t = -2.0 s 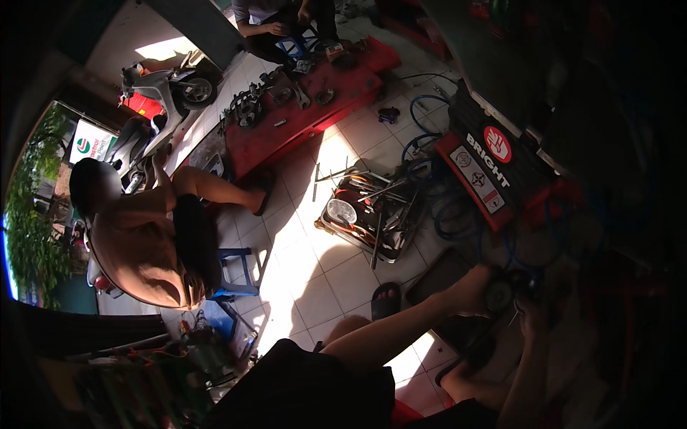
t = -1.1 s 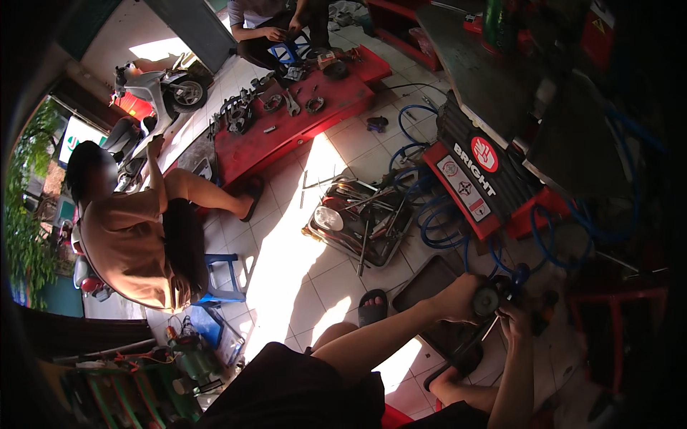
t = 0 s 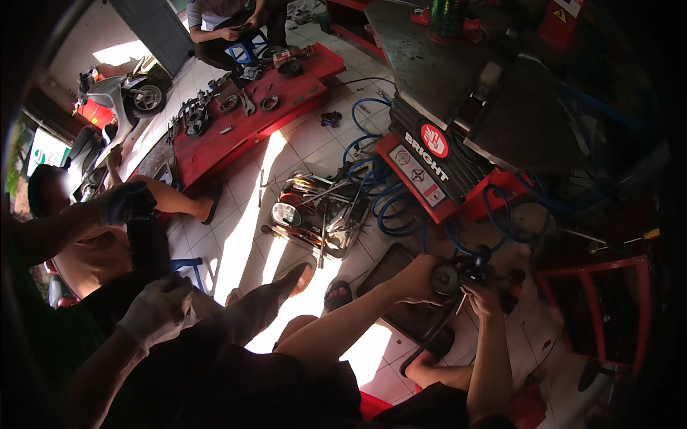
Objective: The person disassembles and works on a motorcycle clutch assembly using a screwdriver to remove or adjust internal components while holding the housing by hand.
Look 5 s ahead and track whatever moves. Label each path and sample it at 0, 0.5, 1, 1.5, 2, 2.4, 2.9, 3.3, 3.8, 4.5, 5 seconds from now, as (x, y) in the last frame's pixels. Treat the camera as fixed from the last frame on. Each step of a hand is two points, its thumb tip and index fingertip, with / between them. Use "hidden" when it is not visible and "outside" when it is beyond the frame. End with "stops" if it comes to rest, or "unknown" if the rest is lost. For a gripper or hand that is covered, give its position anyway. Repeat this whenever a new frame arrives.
round metal clutch housing: (444, 279) (445, 276) (439, 276) (429, 276) (429, 275) (430, 276) (429, 276) (427, 276) stops
blue-handled screwdriver: (477, 266) (482, 259) (515, 247) (539, 284) (534, 287) (538, 292) (544, 293) stops
left hand: (447, 300)/(454, 272) (454, 299)/(460, 269) (446, 293)/(456, 265) (431, 296)/(446, 270) (434, 296)/(446, 268) (433, 296)/(445, 270) (432, 294)/(443, 271) (430, 293)/(438, 272) (427, 293)/(436, 270) stops
right hand: (459, 275)/(460, 263) (467, 274)/(466, 261) (502, 260)/(503, 241) (519, 292)/(529, 266) (514, 294)/(520, 271) (520, 297)/(530, 271) (525, 300)/(535, 277) (526, 298)/(539, 275) (526, 299)/(537, 273) (534, 303)/(544, 273) (533, 297)/(546, 272)

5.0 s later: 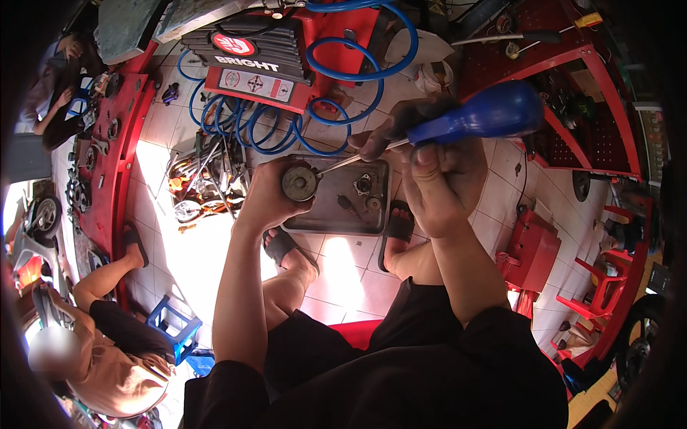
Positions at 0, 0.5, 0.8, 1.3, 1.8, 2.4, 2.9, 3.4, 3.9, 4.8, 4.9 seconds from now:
round metal clutch housing: (299, 182) (299, 183) (292, 183) (283, 182) (282, 180) (283, 183) (301, 193) (303, 192) (304, 196) stops
blue-handled screwdriver: (442, 128) (441, 128) (439, 125) (432, 115) (413, 110) (402, 117) (312, 139) (323, 112) (272, 138) (318, 114) (319, 120)
left hand: (312, 201)/(308, 169) (310, 202)/(305, 169) (307, 200)/(301, 171) (305, 202)/(299, 170) (306, 199)/(302, 168) (304, 198)/(300, 169) (315, 202)/(314, 172) (322, 205)/(319, 175) (322, 209)/(320, 180) stops
right hand: (418, 147)/(418, 97) (416, 148)/(416, 99) (418, 148)/(407, 104) (401, 142)/(406, 98) (391, 129)/(393, 89) (371, 145)/(379, 100) (338, 175)/(339, 144) (333, 168)/(331, 128) (330, 174)/(326, 132) (327, 180)/(330, 146) (327, 176)/(332, 142)

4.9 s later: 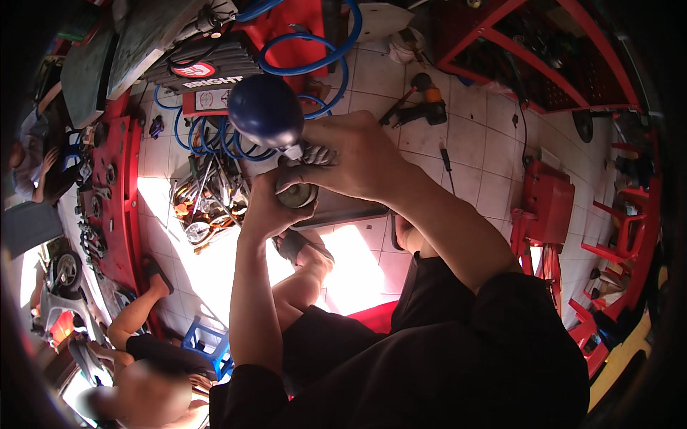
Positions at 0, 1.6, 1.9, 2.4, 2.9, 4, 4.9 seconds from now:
round metal clutch housing: (295, 193) (317, 184) (317, 175) (256, 161) (252, 178) (250, 179) (228, 191)
blue-handled screwdriver: (275, 122) (339, 122) (358, 114) (359, 100) (311, 141) (315, 118) (325, 126)
left hand: (315, 203)/(308, 176) (319, 205)/(311, 167) (323, 203)/(314, 163) (290, 157)/(273, 141) (231, 161)/(242, 156) (227, 172)/(242, 146) (242, 175)/(209, 159)
right hand: (296, 173)/(293, 139) (310, 166)/(321, 166) (331, 143)/(342, 143) (340, 118)/(339, 115) (325, 149)/(327, 144) (322, 132)/(329, 124) (310, 139)/(324, 100)

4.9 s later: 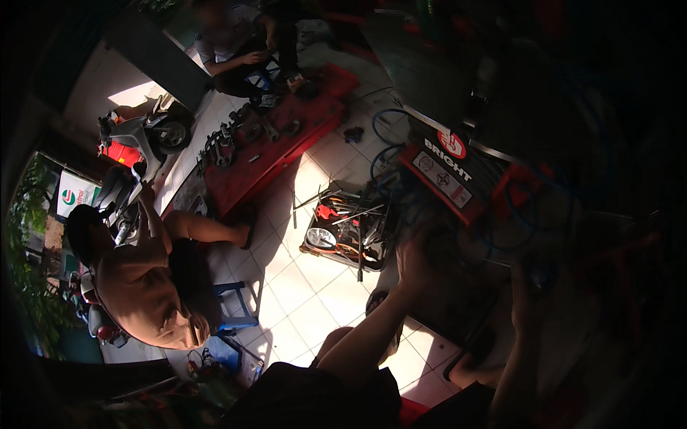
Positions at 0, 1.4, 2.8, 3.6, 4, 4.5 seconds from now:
round metal clutch housing: (435, 252) (406, 227) (414, 231) (423, 243) (423, 243) (430, 245)
blue-handled screwdriver: (526, 270) (502, 278) (502, 279) (510, 281) (503, 286) (503, 287)
left hand: (451, 252)/(443, 222) (412, 220)/(404, 196) (413, 229)/(406, 204) (425, 240)/(425, 220) (426, 243)/(425, 220) (438, 246)/(433, 223)
right hand: (513, 270)/(536, 255) (511, 315)/(505, 276) (514, 298)/(524, 268) (515, 286)/(517, 278) (506, 292)/(511, 283) (508, 293)/(513, 282)

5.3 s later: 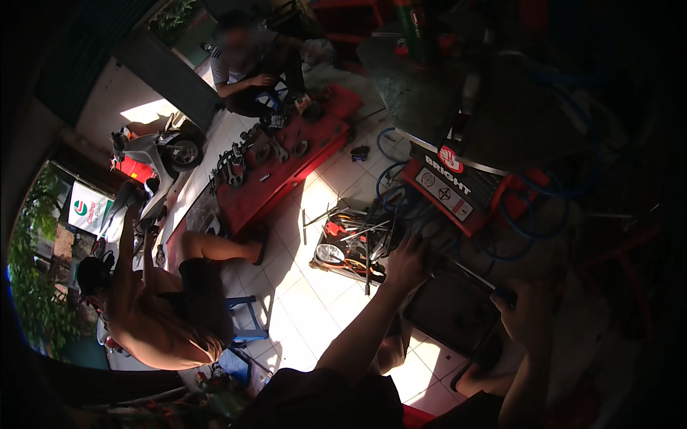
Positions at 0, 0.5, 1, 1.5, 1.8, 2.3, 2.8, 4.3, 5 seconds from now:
round metal clutch housing: (429, 258) (388, 237) (377, 233) (367, 231) (370, 230) (372, 230) (374, 239) (370, 235) (406, 221)
blue-handled screwdriver: (496, 290) (502, 271) (478, 306) (463, 334) (477, 338) (438, 321) (424, 302) (419, 300) (472, 294)
left hand: (431, 260)/(429, 242) (398, 239)/(388, 226) (384, 224)/(392, 226) (359, 213)/(371, 212) (363, 212)/(375, 209) (366, 211)/(380, 210) (384, 214)/(390, 214) (366, 219)/(379, 217) (426, 223)/(424, 215)
right hand: (497, 298)/(503, 291) (503, 275)/(509, 259) (468, 316)/(477, 312) (455, 345)/(466, 345) (469, 350)/(482, 348) (430, 331)/(440, 330) (411, 313)/(420, 316) (410, 314)/(422, 313) (445, 290)/(447, 289)

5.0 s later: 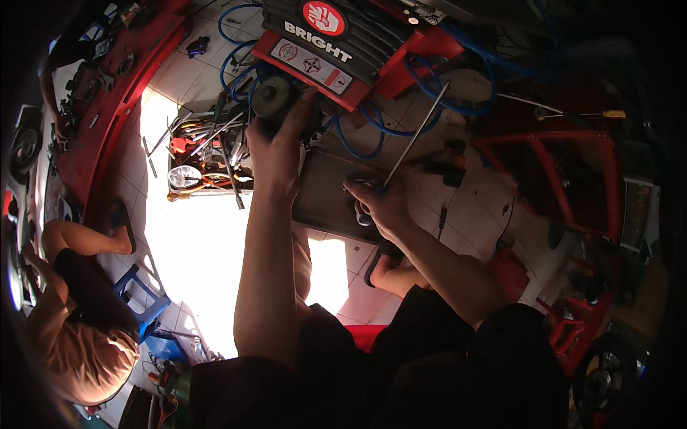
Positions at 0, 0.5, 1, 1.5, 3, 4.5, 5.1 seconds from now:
round metal clutch housing: (276, 102) (353, 124) (361, 125) (360, 130) (364, 128) (387, 121) (379, 119)
blue-handled screwdriver: (384, 184) (436, 176) (428, 175) (401, 162) (423, 170) (441, 151) (424, 152)
left hand: (310, 98)/(302, 88) (382, 136)/(376, 125) (383, 127)/(370, 114) (385, 140)/(368, 118) (382, 128)/(368, 117) (397, 114)/(377, 102) (396, 116)/(371, 108)
right hand: (347, 186)/(348, 183) (386, 164)/(386, 155) (380, 158)/(384, 149) (375, 160)/(382, 152) (371, 162)/(380, 153) (397, 150)/(403, 139) (394, 151)/(402, 137)

